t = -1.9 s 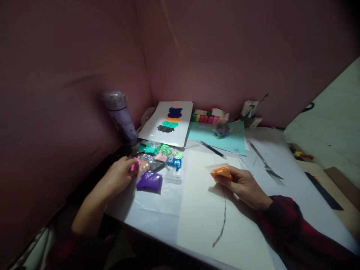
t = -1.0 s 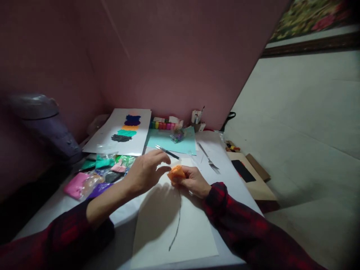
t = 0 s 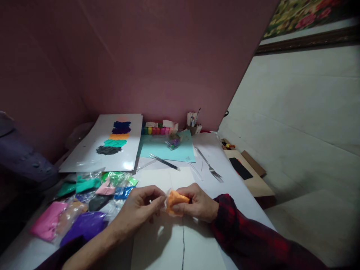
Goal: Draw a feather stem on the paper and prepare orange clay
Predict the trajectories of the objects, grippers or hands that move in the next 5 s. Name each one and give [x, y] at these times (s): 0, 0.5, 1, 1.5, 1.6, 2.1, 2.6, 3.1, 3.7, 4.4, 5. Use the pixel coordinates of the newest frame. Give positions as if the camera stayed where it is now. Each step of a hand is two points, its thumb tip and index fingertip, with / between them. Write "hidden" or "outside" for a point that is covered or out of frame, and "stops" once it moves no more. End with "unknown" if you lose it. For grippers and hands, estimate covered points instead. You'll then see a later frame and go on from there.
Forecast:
bag of orange clay: [176, 201] [177, 200] [174, 200] [175, 198] [169, 190] [164, 189] [167, 194] [170, 194] [165, 199] [170, 189] [171, 185]
left hand: [168, 197]/[166, 205] [166, 198]/[161, 201] [167, 203]/[165, 202] [168, 203]/[164, 207] [169, 199]/[163, 204] [172, 203]/[167, 212] [168, 212]/[161, 222] [88, 180]/[93, 178] [105, 168]/[114, 164] [169, 199]/[172, 206] [165, 202]/[175, 200]
right hand: [174, 211]/[174, 211] [173, 205]/[177, 205] [175, 202]/[174, 196] [176, 194]/[174, 187] [179, 192]/[178, 181] [174, 210]/[174, 213] [179, 206]/[180, 218] [184, 201]/[185, 211] [180, 202]/[181, 214] [177, 204]/[181, 216] [178, 201]/[179, 207]

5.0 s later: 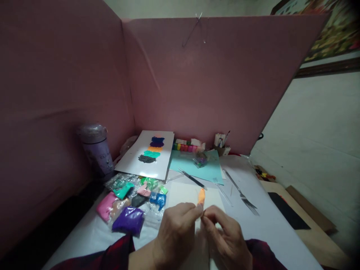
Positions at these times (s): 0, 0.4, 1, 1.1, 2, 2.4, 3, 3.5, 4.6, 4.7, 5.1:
bag of orange clay: [201, 199] [209, 207] [207, 210] [207, 210] [207, 213] [206, 211] [207, 214] [208, 214] [207, 215] [207, 214] [209, 213]
left hand: [196, 213]/[205, 215] [196, 210]/[202, 212] [195, 206]/[197, 210] [197, 208]/[197, 210] [199, 210]/[199, 209] [195, 205]/[198, 205] [200, 213]/[200, 211] [198, 212]/[198, 207] [192, 210]/[198, 209] [190, 210]/[198, 209] [194, 209]/[204, 207]
right hand: [207, 217]/[208, 224] [208, 206]/[204, 208] [203, 210]/[202, 215] [202, 211]/[201, 215] [201, 211]/[201, 218] [202, 209]/[199, 219] [201, 211]/[198, 219] [205, 209]/[198, 223] [204, 211]/[198, 220] [206, 211]/[200, 218] [205, 210]/[196, 216]

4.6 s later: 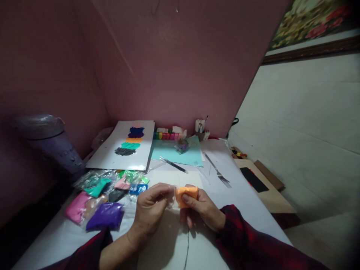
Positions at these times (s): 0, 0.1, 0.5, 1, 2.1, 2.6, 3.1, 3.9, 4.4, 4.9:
bag of orange clay: [185, 197] [186, 195] [187, 194] [187, 197] [187, 194] [187, 196] [186, 194] [187, 201] [187, 205] [188, 201]
left hand: [171, 195]/[176, 192] [169, 194]/[176, 192] [172, 193]/[181, 190] [173, 196]/[181, 200] [176, 196]/[182, 190] [175, 199]/[184, 191] [176, 199]/[182, 189] [176, 200]/[186, 195] [175, 202]/[181, 207] [176, 202]/[186, 199]
right hand: [183, 193]/[178, 202] [184, 193]/[180, 200] [184, 192]/[176, 200] [183, 193]/[180, 200] [184, 190]/[176, 200] [185, 191]/[176, 204] [185, 189]/[181, 195] [182, 192]/[188, 196] [186, 190]/[187, 197] [188, 190]/[188, 194]

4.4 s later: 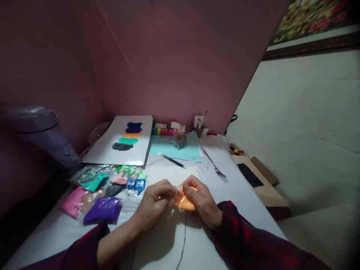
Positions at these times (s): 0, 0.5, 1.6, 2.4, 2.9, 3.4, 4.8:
bag of orange clay: [184, 199] [186, 195] [186, 193] [186, 191] [187, 192] [187, 194] [187, 195]
left hand: [173, 196]/[178, 201] [174, 196]/[184, 193] [172, 197]/[186, 188] [174, 196]/[179, 193] [181, 195]/[181, 198] [179, 197]/[179, 198] [179, 195]/[174, 202]

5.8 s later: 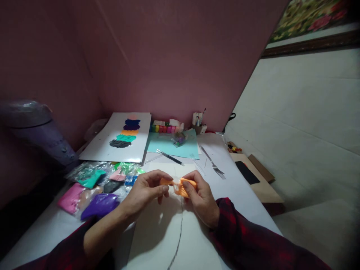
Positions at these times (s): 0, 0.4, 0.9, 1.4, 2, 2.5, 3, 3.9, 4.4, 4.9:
small piece of orange clay: [166, 182] [166, 186] [165, 185] [166, 188] [164, 188] [167, 189] [163, 191] [159, 188] stops
left hand: [174, 188]/[172, 182] [174, 190]/[171, 184] [173, 191]/[171, 181] [174, 190]/[173, 188] [175, 190]/[170, 189] [175, 191]/[171, 188] [172, 192]/[173, 195] [173, 190]/[167, 193] [170, 192]/[171, 191] [173, 187]/[168, 192]
right hand: [184, 180]/[183, 184] [184, 181]/[183, 184] [184, 181]/[183, 183] [183, 183]/[182, 185] [182, 184]/[182, 185] [183, 184]/[182, 185] [182, 184]/[182, 185] [181, 182]/[181, 185] [178, 186]/[180, 188] [182, 182]/[182, 183]

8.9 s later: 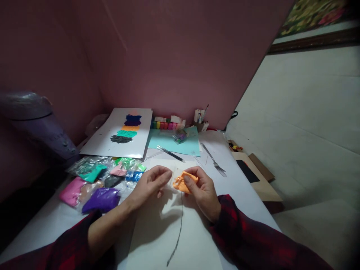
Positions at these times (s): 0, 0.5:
bag of orange clay: [184, 182] [180, 190]
left hand: [172, 173]/[171, 175] [171, 176]/[167, 181]
right hand: [184, 176]/[185, 176] [180, 184]/[179, 184]

